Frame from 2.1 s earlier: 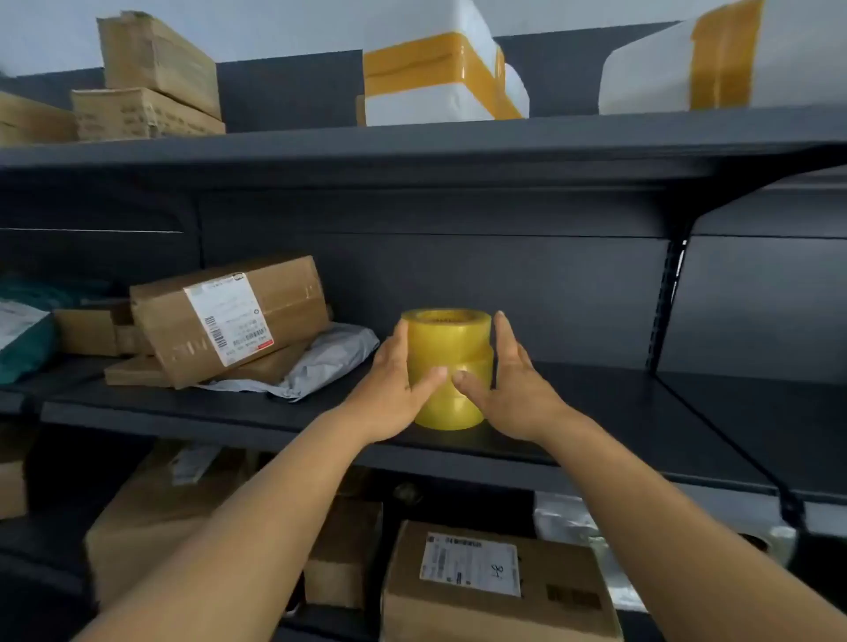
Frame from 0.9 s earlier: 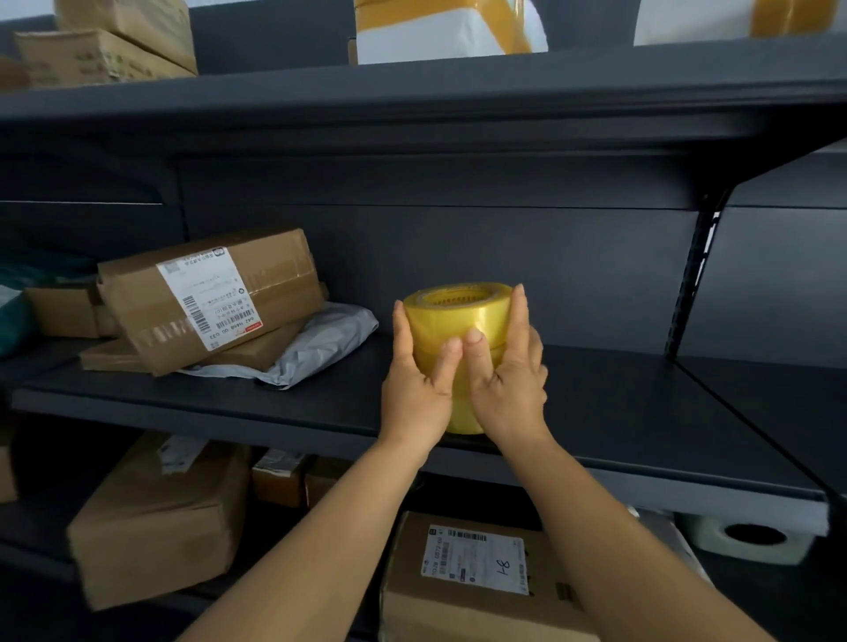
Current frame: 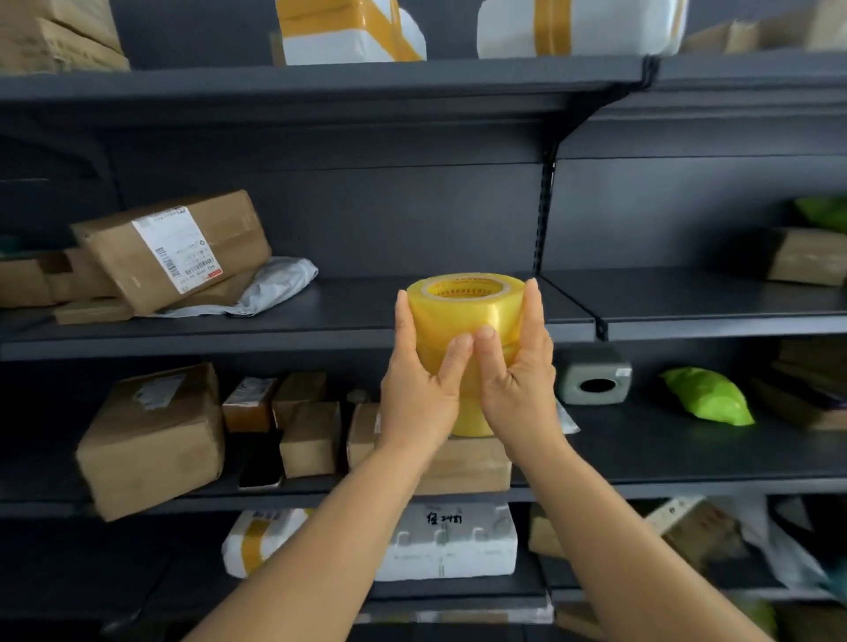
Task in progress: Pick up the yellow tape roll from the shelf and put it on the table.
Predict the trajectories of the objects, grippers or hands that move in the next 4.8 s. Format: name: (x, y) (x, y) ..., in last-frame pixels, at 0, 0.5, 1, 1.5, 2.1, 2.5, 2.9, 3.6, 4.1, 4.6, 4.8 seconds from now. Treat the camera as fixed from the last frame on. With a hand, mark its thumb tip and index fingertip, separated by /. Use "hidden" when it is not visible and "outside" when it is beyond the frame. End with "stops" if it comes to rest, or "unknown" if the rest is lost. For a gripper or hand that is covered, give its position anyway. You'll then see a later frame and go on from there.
yellow tape roll: (466, 307) (659, 513) hidden hidden hidden hidden hidden hidden hidden hidden outside
stack of two yellow tape rolls: (468, 390) outside hidden hidden hidden hidden hidden hidden hidden hidden hidden
left hand: (476, 329)/(403, 282) (678, 570)/(550, 432) unknown
right hand: (481, 321)/(536, 273) (695, 555)/(816, 492) unknown

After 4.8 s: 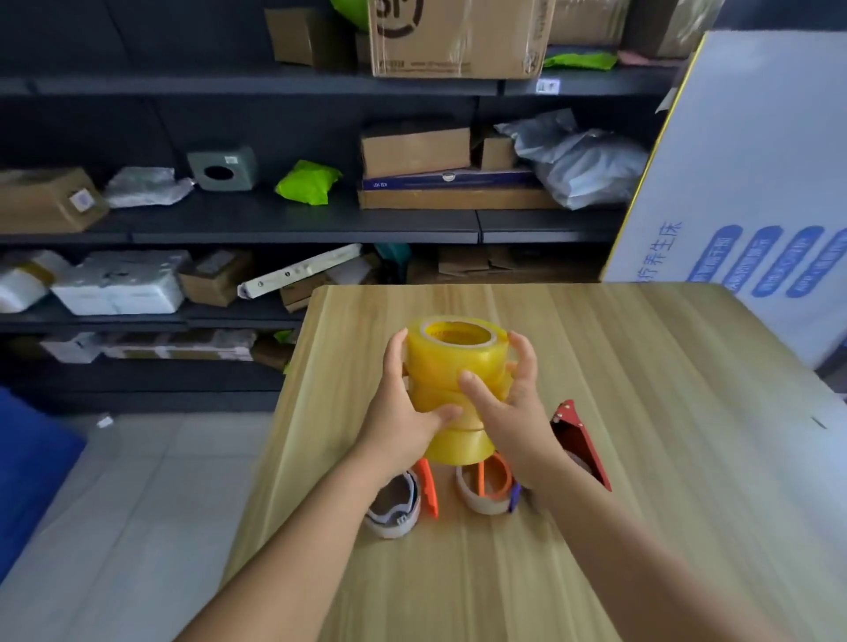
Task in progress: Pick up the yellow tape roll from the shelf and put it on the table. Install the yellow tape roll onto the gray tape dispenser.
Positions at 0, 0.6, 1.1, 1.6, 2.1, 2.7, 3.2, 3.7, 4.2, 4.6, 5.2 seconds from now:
yellow tape roll: (457, 348) (430, 316) (419, 339) stops
stack of two yellow tape rolls: (458, 421) (429, 368) (421, 385) stops
gray and orange tape dispenser: (404, 495) (404, 495) (404, 495) (404, 495) (404, 495) (393, 569) (399, 560) (409, 565) (412, 553) (426, 533) (429, 545)
empty white tape core: (392, 508) (392, 508) (392, 508) (392, 508) (392, 508) (373, 610) (388, 606) (386, 623) (386, 607) (401, 577) (383, 519)
left hand: (464, 404)/(405, 323) (427, 367)/(399, 301) (410, 384)/(390, 325) (409, 417)/(370, 356) (374, 562)/(381, 490) outside/(356, 625) outside/(364, 559) outside/(362, 561) (398, 623)/(381, 547) (396, 584)/(392, 538) (366, 512)/(353, 470)
right hand: (457, 367)/(505, 325) (431, 322)/(463, 301) (417, 351)/(441, 318) (400, 406)/(427, 348) (412, 564)/(394, 489) outside/(400, 586) outside/(394, 559) outside/(393, 561) outside/(390, 556) (401, 626)/(414, 517) (374, 562)/(399, 461)

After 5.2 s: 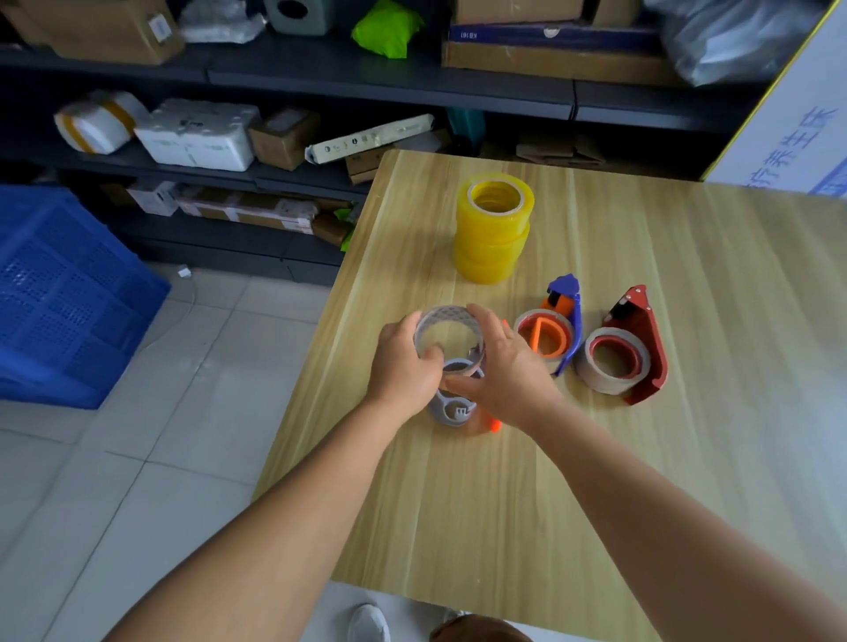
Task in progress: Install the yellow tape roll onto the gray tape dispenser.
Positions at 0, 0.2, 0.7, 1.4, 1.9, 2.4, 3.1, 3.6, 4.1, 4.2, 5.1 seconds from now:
yellow tape roll: (495, 204) (495, 204) (495, 204) (495, 204) (495, 198) (482, 195) (462, 263) (474, 272) (476, 277) (477, 280) (493, 299)
empty white tape core: (449, 340) (426, 326) (382, 302) (390, 301) stops
left hand: (431, 338)/(421, 304) (418, 336)/(395, 290) (389, 330)/(361, 285) (430, 268)/(419, 216) (474, 215)/(482, 197) (466, 192)/(437, 172) (436, 279)/(435, 225) (454, 287)/(457, 230) (450, 269)/(448, 234) (451, 277)/(449, 235) (484, 307)/(486, 252)
right hand: (435, 375)/(468, 299) (416, 354)/(442, 287) (393, 329)/(398, 272) (432, 268)/(447, 209) (498, 221)/(493, 205) (487, 247)/(482, 223) (487, 271)/(493, 209) (495, 296)/(505, 246) (493, 301)/(513, 256) (495, 303)/(516, 257) (503, 312)/(519, 260)

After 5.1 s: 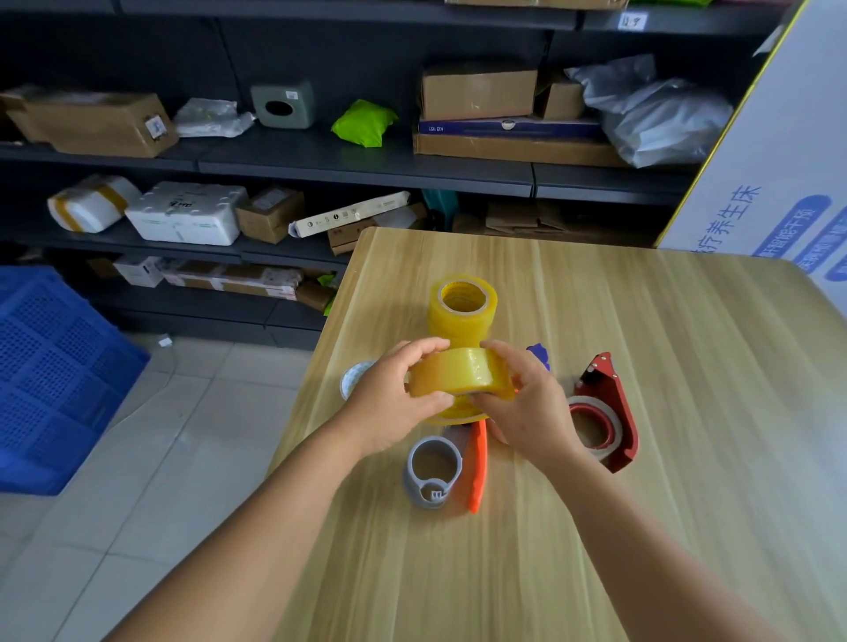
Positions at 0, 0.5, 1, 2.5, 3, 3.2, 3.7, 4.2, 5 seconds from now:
yellow tape roll: (461, 381) (463, 386) (459, 392) (402, 454) (420, 464) (430, 470) (433, 470) (438, 473) (447, 453)
gray and orange tape dispenser: (449, 463) (449, 463) (449, 463) (449, 463) (455, 457) (460, 464) (461, 460) (460, 460) (470, 443)
left hand: (450, 393)/(449, 339) (461, 393)/(449, 351) (454, 388)/(436, 355) (398, 416)/(388, 408) (413, 426)/(398, 426) (421, 429)/(406, 432) (426, 427)/(405, 429) (431, 430)/(410, 432) (443, 414)/(421, 418)
right hand: (470, 395)/(482, 343) (472, 390)/(492, 331) (473, 389)/(491, 331) (415, 439)/(444, 401) (404, 523)/(466, 400) (446, 526)/(477, 412) (479, 506)/(478, 435) (437, 537)/(478, 417) (455, 512)/(480, 403)

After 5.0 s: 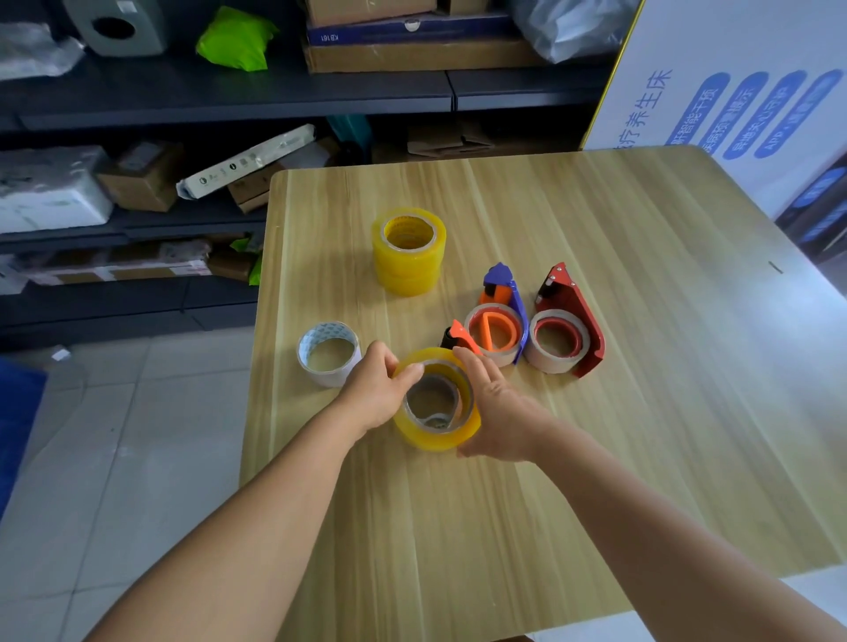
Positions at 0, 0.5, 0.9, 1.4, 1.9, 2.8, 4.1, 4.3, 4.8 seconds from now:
yellow tape roll: (435, 398) (433, 418) (441, 414) (452, 412) (459, 427) (468, 412) (453, 407) stops
gray and orange tape dispenser: (446, 381) (446, 388) (454, 383) (442, 379) (441, 373) (443, 398) (431, 399) (431, 388) (430, 397)
left hand: (419, 360)/(397, 369) (416, 389)/(394, 400) (379, 412)/(399, 404) (433, 429)/(423, 425) (451, 410)/(440, 401) (429, 351)/(423, 362) (437, 312)/(426, 326) (420, 313)/(414, 330) (431, 318)/(420, 331)
right hand: (454, 451)/(455, 340) (447, 442)/(441, 359) (434, 452)/(422, 383) (455, 440)/(456, 395) (465, 422)/(460, 386) (471, 414)/(464, 384) (429, 441)/(462, 392) (441, 433)/(466, 382) (445, 446)/(468, 398)

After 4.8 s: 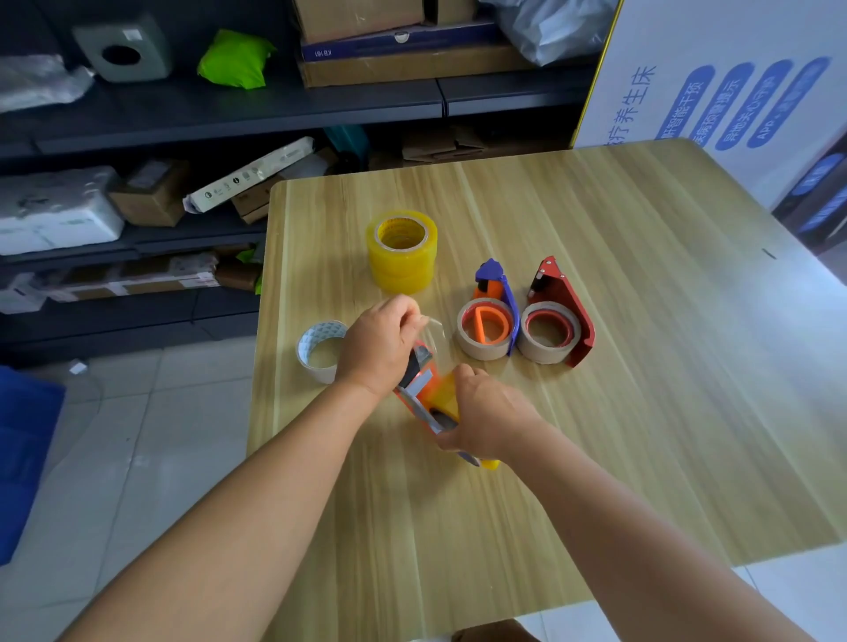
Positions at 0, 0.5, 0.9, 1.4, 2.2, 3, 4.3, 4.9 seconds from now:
yellow tape roll: (447, 398) (454, 392) (455, 391) (476, 401) (513, 421) (534, 388) (475, 360) (474, 356)
gray and orange tape dispenser: (426, 390) (429, 379) (439, 376) (446, 387) (484, 374) (510, 355) (468, 327) (466, 323)
left hand: (420, 310)/(410, 324) (389, 321)/(387, 337) (409, 316)/(406, 338) (415, 291)/(410, 314) (392, 156)/(403, 189) (351, 259)/(361, 268) (415, 343)/(430, 344) (463, 402)/(435, 339)
right hand: (438, 434)/(460, 387) (436, 416)/(466, 376) (430, 410)/(463, 336) (426, 391)/(449, 339) (458, 379)/(486, 311) (488, 363)/(517, 287) (460, 277)/(486, 224) (461, 260)/(491, 220)

